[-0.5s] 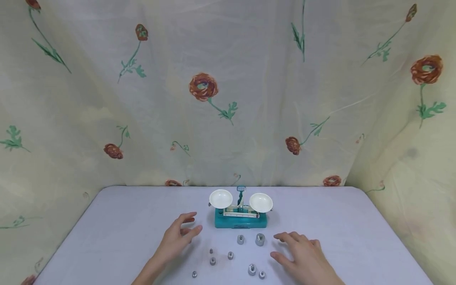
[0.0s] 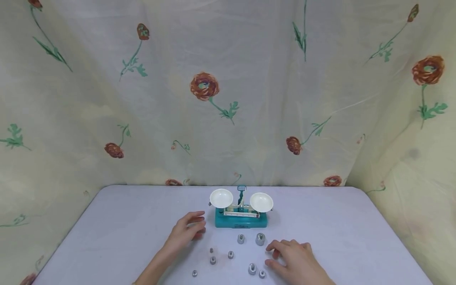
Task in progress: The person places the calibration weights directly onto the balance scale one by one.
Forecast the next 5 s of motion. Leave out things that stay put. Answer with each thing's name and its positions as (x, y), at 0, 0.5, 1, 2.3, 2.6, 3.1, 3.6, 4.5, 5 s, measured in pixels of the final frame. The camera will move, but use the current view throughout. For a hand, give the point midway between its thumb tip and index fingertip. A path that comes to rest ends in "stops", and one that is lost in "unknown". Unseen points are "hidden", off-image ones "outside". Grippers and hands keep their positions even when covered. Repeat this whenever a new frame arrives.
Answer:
small silver calibration weight: (262, 274) (262, 274) (262, 274) (260, 274) (261, 273) (264, 267) (265, 257) (267, 234) (267, 223)
left hand: (211, 212) (217, 210) (221, 210) stops
right hand: (268, 251) (266, 256) (264, 257) (260, 267) (261, 267) (263, 263) (264, 252) (265, 230) (266, 221)

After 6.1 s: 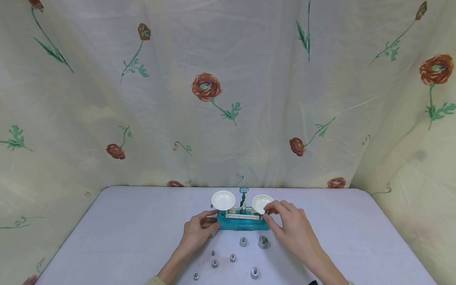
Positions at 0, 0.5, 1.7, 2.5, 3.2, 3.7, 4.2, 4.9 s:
small silver calibration weight: (267, 212) (265, 207) (263, 203) stops
right hand: (267, 209) (265, 204) (264, 199) stops

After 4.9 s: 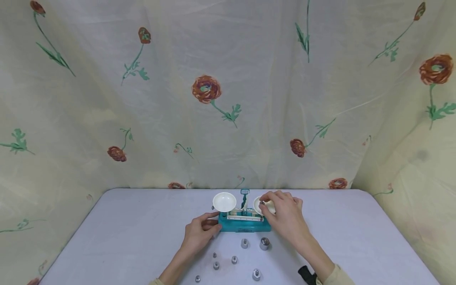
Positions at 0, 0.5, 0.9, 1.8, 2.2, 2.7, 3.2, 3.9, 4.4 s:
right hand: (263, 199) (264, 202) (264, 206) (262, 215) (262, 220) (257, 228) (254, 234) (253, 238) (256, 238)

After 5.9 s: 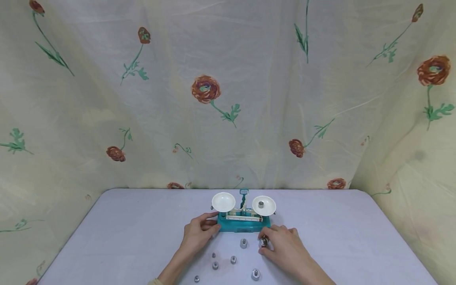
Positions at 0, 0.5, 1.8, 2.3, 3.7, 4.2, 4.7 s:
large silver calibration weight: (264, 241) (265, 241) (264, 241) (265, 240) (265, 233) (266, 230) (266, 227)
right hand: (262, 240) (263, 240) (264, 239) (264, 239) (264, 230) (265, 228) (266, 226)

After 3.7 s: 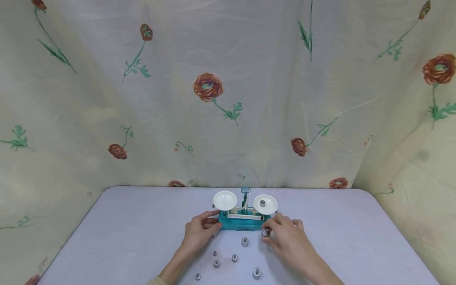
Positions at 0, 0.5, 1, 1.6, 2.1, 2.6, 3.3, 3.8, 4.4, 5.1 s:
large silver calibration weight: (266, 232) (268, 229) (268, 226) (268, 222) (268, 219) (269, 216) (270, 209) (271, 204) (271, 201) (270, 201)
right hand: (265, 229) (267, 227) (267, 225) (268, 220) (268, 217) (269, 213) (269, 207) (270, 203) (271, 197) (271, 197)

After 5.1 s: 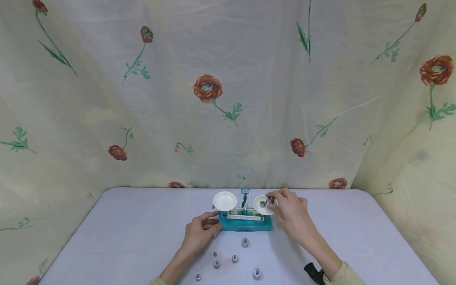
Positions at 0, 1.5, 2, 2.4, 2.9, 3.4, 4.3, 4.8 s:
right hand: (270, 197) (270, 196) (269, 196) (269, 196) (269, 195) (265, 197) (253, 216) (249, 233)

